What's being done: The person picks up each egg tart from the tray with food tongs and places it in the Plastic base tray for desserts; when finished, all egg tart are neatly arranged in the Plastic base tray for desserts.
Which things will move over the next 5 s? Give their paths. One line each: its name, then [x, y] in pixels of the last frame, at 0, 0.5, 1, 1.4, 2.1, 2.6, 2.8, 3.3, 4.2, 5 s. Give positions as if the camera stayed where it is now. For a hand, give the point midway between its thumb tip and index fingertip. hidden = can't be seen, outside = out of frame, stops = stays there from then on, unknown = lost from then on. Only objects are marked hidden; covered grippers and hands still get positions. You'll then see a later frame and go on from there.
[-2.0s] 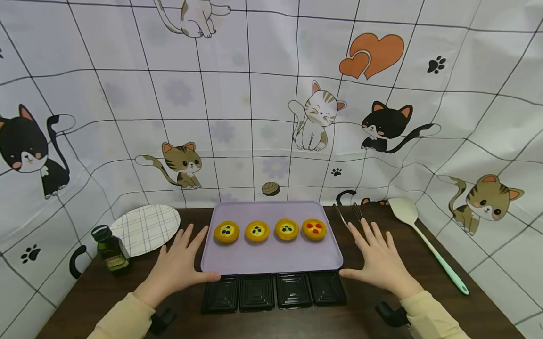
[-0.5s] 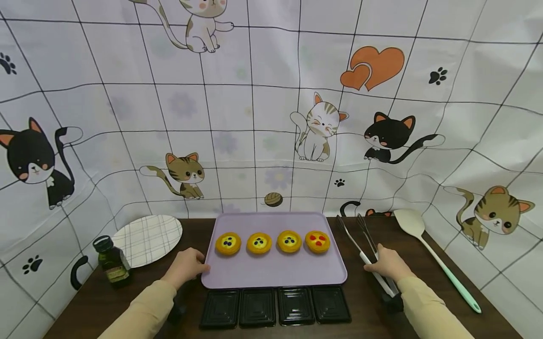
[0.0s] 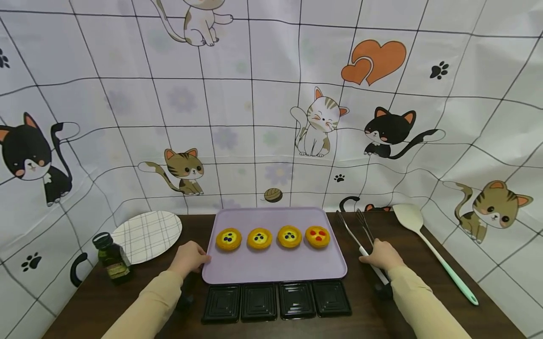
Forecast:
metal food tongs: [364, 245] [364, 243] [373, 237] [383, 241] [377, 251] [368, 255] [365, 255] [357, 254] [349, 251] [366, 261]
right hand: [365, 249] [362, 249] [375, 244] [383, 247] [376, 254] [369, 258] [366, 260] [358, 259] [350, 257] [367, 267]

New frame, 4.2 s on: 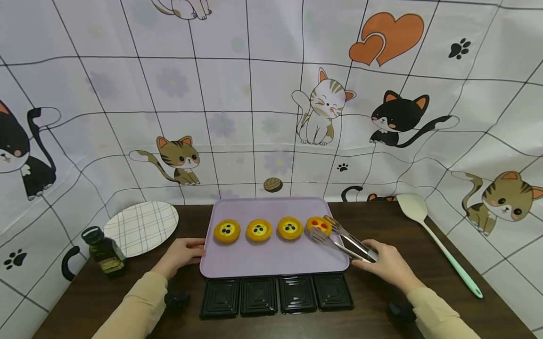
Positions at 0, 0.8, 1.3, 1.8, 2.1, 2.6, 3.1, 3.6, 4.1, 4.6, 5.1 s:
metal food tongs: [354, 248] [371, 260] [387, 283] [391, 306] [389, 308] [389, 303] [379, 285] [360, 264] [349, 249] [337, 240] [329, 237]
egg tart with red fruit: [319, 228] [329, 235] [340, 256] [338, 280] [336, 283] stops
right hand: [352, 250] [370, 262] [386, 284] [390, 307] [387, 309] [389, 305] [379, 288] [362, 266] [351, 253] [338, 245] [330, 241]

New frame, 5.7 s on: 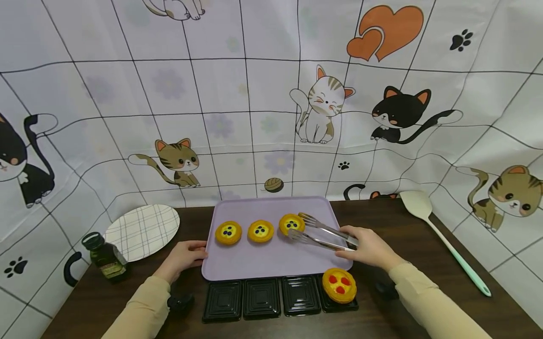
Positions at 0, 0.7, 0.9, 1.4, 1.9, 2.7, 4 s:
metal food tongs: [333, 238] [348, 257] [352, 263] [355, 279] [354, 291] stops
egg tart with blueberries: [292, 226] [299, 242] [302, 245] [303, 260] [300, 276] [296, 285] [299, 290]
right hand: [333, 242] [348, 262] [353, 267] [357, 282] [357, 294] stops

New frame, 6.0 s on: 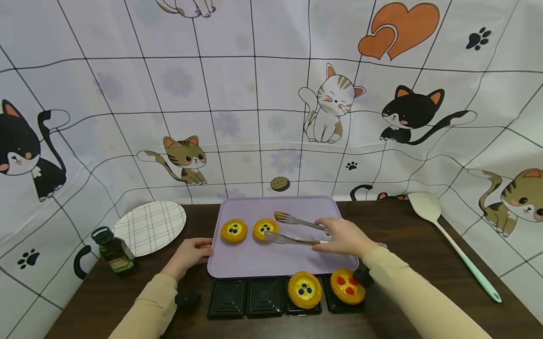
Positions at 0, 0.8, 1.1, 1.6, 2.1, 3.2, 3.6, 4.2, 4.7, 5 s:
metal food tongs: [308, 233] [305, 232] [308, 236] [317, 252] [318, 270] [313, 290] [313, 291] [317, 290] [319, 280] [313, 264]
egg tart with blueberries: [266, 230] [266, 230] [266, 231] [271, 246] [269, 265] [262, 288] stops
right hand: [311, 235] [307, 235] [312, 240] [320, 256] [322, 272] [316, 292] [318, 293] [322, 291] [321, 282] [316, 266]

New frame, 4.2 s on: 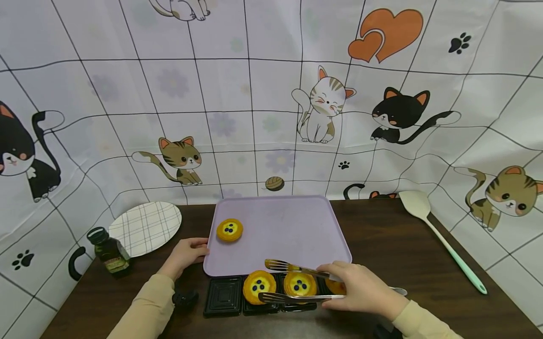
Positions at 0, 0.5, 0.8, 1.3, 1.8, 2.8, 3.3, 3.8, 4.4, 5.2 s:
metal food tongs: [311, 285] [313, 276] [307, 261] [295, 242] [281, 229] [269, 234] [272, 236] [277, 245] [276, 263] [271, 282]
egg tart with blueberries: [229, 230] [229, 230] [229, 230] [229, 230] [229, 230] [229, 230] [230, 231] [232, 238] [226, 257] [218, 281]
right hand: [316, 286] [315, 277] [310, 262] [299, 244] [282, 230] [271, 236] [274, 238] [280, 247] [280, 265] [274, 283]

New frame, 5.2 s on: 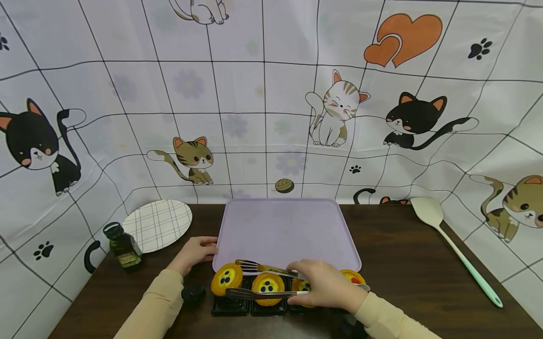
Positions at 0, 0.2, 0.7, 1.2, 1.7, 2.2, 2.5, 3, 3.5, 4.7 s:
metal food tongs: [280, 283] [280, 284] [282, 287] [284, 286] [289, 281] [308, 272] [320, 268] [342, 261] [359, 257] [382, 240]
right hand: [283, 284] [284, 286] [286, 287] [287, 286] [293, 283] [312, 274] [322, 272] [344, 266] [358, 262] [385, 247]

